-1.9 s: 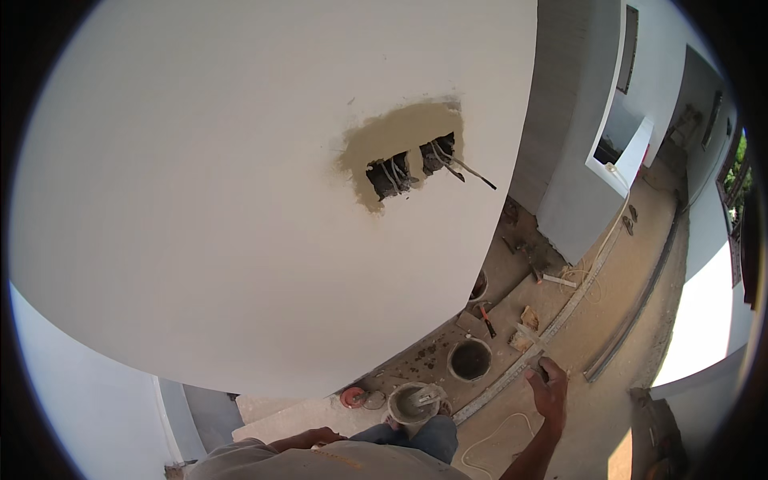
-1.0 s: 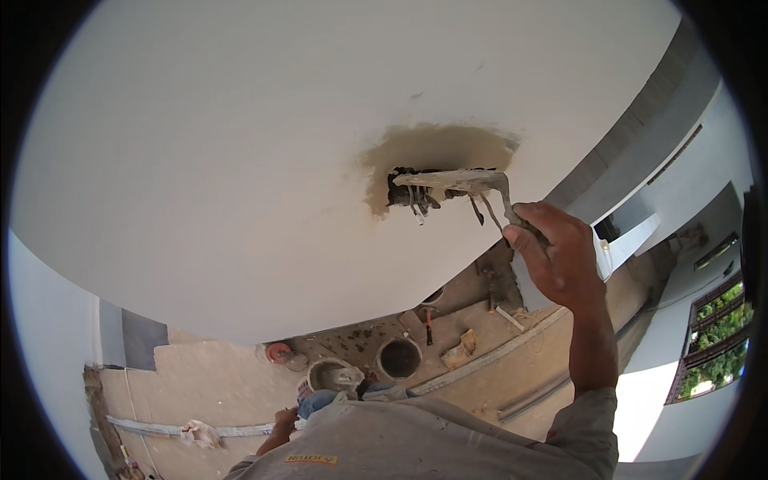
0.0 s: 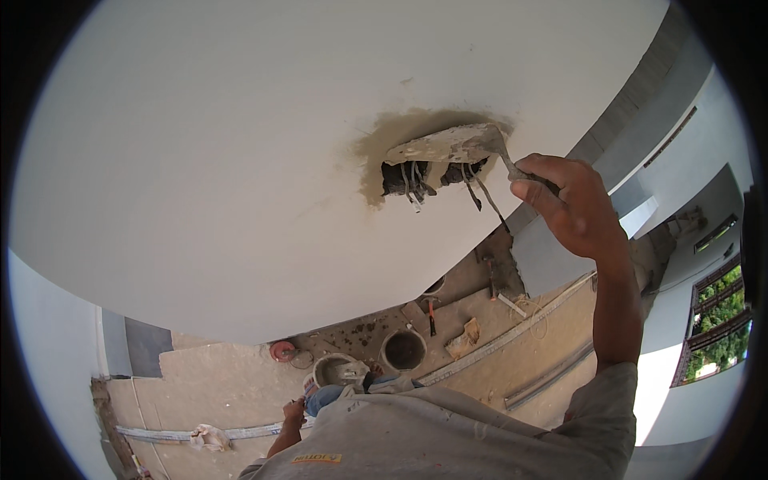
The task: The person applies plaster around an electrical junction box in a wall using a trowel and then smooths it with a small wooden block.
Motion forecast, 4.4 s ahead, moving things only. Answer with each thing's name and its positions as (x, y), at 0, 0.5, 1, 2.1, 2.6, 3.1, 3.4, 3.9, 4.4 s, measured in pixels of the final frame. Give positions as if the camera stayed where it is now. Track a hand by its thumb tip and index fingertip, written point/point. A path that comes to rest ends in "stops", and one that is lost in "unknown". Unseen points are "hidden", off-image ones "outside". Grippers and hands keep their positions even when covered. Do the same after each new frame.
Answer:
pointed metal trowel: (481, 142) (490, 147) (504, 138) (504, 148) (476, 144) (562, 183) (359, 274) (348, 224) (345, 213)
left hand: (303, 396)/(303, 404) (303, 393)/(304, 399) (306, 392)/(307, 398) (307, 394)/(308, 400) (309, 396)/(310, 403) (293, 392)/(295, 399) (260, 392)/(255, 397) (224, 394)/(220, 401) (225, 392)/(223, 399)
right hand: (522, 186)/(529, 174) (533, 195)/(535, 180) (544, 186)/(544, 171) (547, 196)/(547, 185) (519, 183)/(523, 164) (588, 249)/(554, 238) (368, 324)/(347, 318) (343, 274)/(327, 273) (336, 265)/(330, 267)

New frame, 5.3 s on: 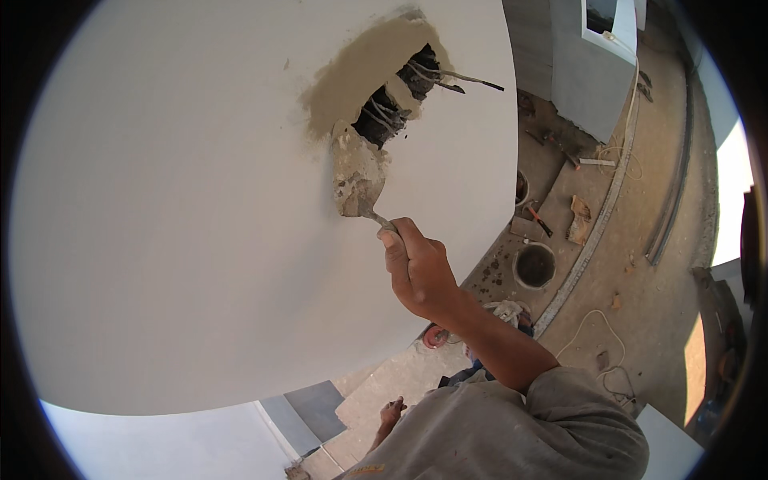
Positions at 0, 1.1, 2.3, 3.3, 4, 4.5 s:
pointed metal trowel: (361, 196) (394, 211) (399, 185) (396, 191) (424, 211) (411, 214)
left hand: (400, 397)/(401, 404) (399, 393)/(400, 400) (401, 395)/(401, 402) (402, 396)/(402, 404) (404, 394)/(405, 402) (413, 388)/(413, 395)
right hand: (386, 241)/(389, 239) (437, 216)/(404, 260) (439, 204)/(409, 238) (441, 206)/(409, 243) (468, 215)/(447, 253) (460, 210)/(454, 238)

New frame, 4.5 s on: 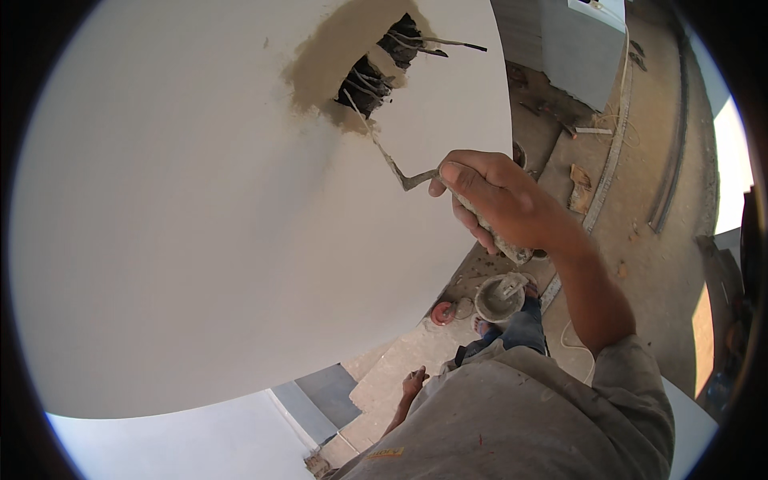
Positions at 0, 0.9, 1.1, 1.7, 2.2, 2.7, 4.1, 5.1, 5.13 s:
pointed metal trowel: (403, 178) (404, 167) (418, 161) (478, 115) (403, 24) (382, 8) outside outside outside
left hand: (423, 366)/(424, 374) (422, 367)/(422, 374) (422, 367)/(422, 375) (424, 366)/(424, 372) (455, 357)/(459, 363) (490, 358)/(495, 364) (488, 351)/(493, 356) stops
right hand: (451, 169)/(449, 200) (451, 167)/(457, 177) (463, 157)/(470, 167) (540, 131)/(538, 109) (471, 10)/outside outside outside outside outside

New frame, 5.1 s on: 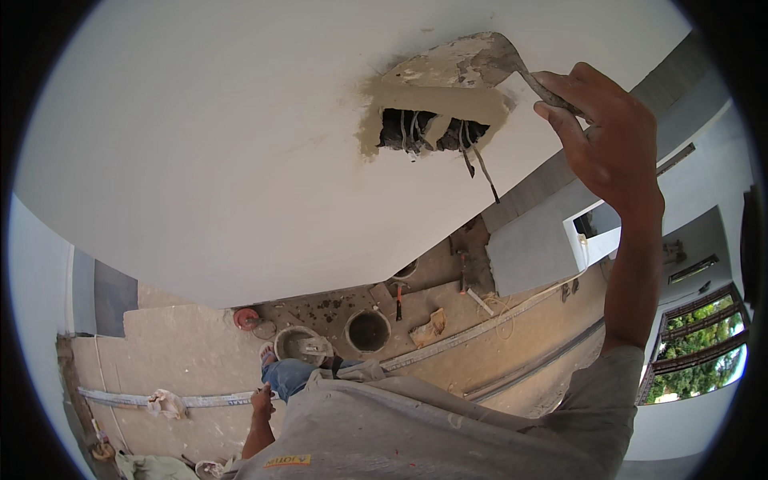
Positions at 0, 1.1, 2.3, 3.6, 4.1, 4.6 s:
pointed metal trowel: (494, 62) (487, 89) (474, 103) (494, 77) (494, 81) (487, 89)
right hand: (549, 113)/(542, 81) (538, 130)/(532, 102) (512, 148)/(510, 120) (528, 133)/(529, 106) (527, 137)/(528, 108) (521, 138)/(519, 111)

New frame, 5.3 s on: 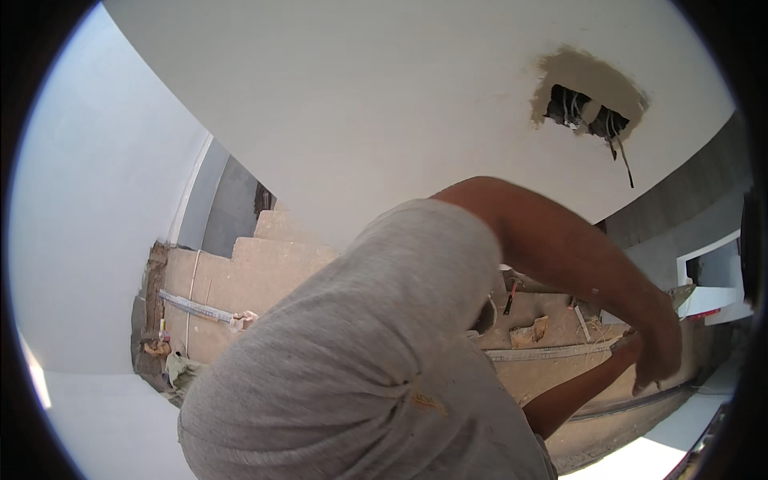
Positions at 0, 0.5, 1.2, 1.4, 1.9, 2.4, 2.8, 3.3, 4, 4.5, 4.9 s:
pointed metal trowel: (672, 302) (555, 375) (493, 261) (454, 240) (370, 270) (307, 267) (286, 275) (289, 282) (294, 291) (297, 291) (288, 291)
left hand: (616, 379)/(625, 355) (654, 455)/(664, 433) (408, 272)/(399, 274) (406, 251)/(406, 260) (373, 272)/(375, 286) (310, 264)/(317, 271) (289, 271)/(295, 280) (291, 277)/(297, 286) (295, 285)/(303, 295) (297, 283)/(309, 294) (291, 284)/(302, 293)
right hand: (656, 318)/(654, 316) (586, 361)/(580, 358) (498, 293)/(488, 292) (462, 270)/(458, 271) (386, 289)/(392, 285) (624, 151)/(622, 134) (622, 139)/(612, 120) (632, 154)/(610, 124) (618, 150)/(612, 114) (604, 144)/(595, 117) (543, 210)/(532, 220)

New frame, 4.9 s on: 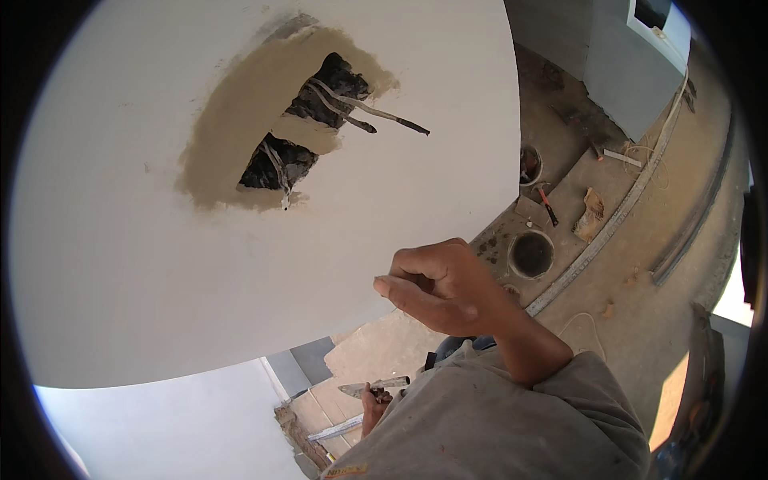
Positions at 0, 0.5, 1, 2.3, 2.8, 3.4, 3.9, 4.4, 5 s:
pointed metal trowel: (367, 389) (358, 398) (348, 407) (370, 397) (371, 397) (364, 402) stops
left hand: (365, 382)/(377, 383) (350, 393)/(363, 394) (346, 401)/(361, 402) (370, 392)/(385, 390) (370, 389)/(385, 390) (366, 394)/(381, 395) stops
right hand: (392, 279)/(401, 285) (332, 325)/(311, 221) (292, 199)/(320, 94) (318, 166)/(341, 78) (332, 220)/(325, 119) (350, 222)/(310, 110) (345, 228)/(290, 105) (354, 233)/(275, 100) (339, 204)/(279, 100)

